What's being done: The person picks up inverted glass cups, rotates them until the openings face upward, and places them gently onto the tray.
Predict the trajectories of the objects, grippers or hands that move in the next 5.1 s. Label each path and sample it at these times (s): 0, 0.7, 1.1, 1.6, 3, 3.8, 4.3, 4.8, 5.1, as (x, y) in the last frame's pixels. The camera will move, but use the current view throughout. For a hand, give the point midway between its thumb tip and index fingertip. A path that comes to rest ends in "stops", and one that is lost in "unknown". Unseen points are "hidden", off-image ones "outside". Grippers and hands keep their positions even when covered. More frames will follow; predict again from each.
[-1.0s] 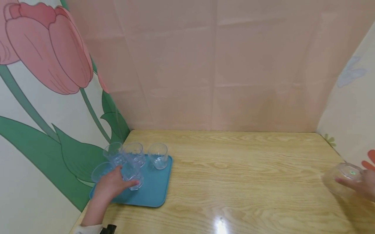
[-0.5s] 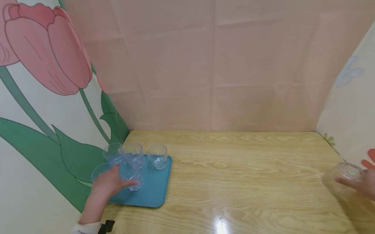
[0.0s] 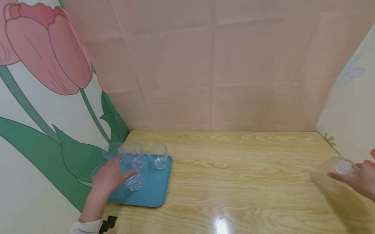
clear glass cup: hidden (318, 160) (310, 154) (291, 149) (236, 156) (220, 160) (207, 160) (189, 161) (176, 162)
left hand: (136, 165) (150, 156) (161, 154) (177, 152) (215, 159) (217, 161) (207, 162) (192, 161) (181, 162)

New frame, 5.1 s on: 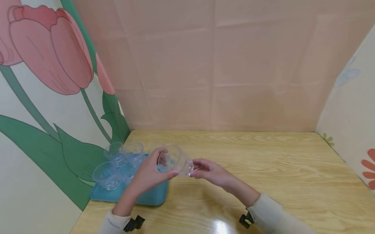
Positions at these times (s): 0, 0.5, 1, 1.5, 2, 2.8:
clear glass cup: (175, 161) (162, 166) (156, 171) (155, 174) stops
left hand: (181, 160) (169, 165) (162, 169) (160, 173) (158, 175) (158, 175)
right hand: (197, 169) (188, 174) (179, 180) stops

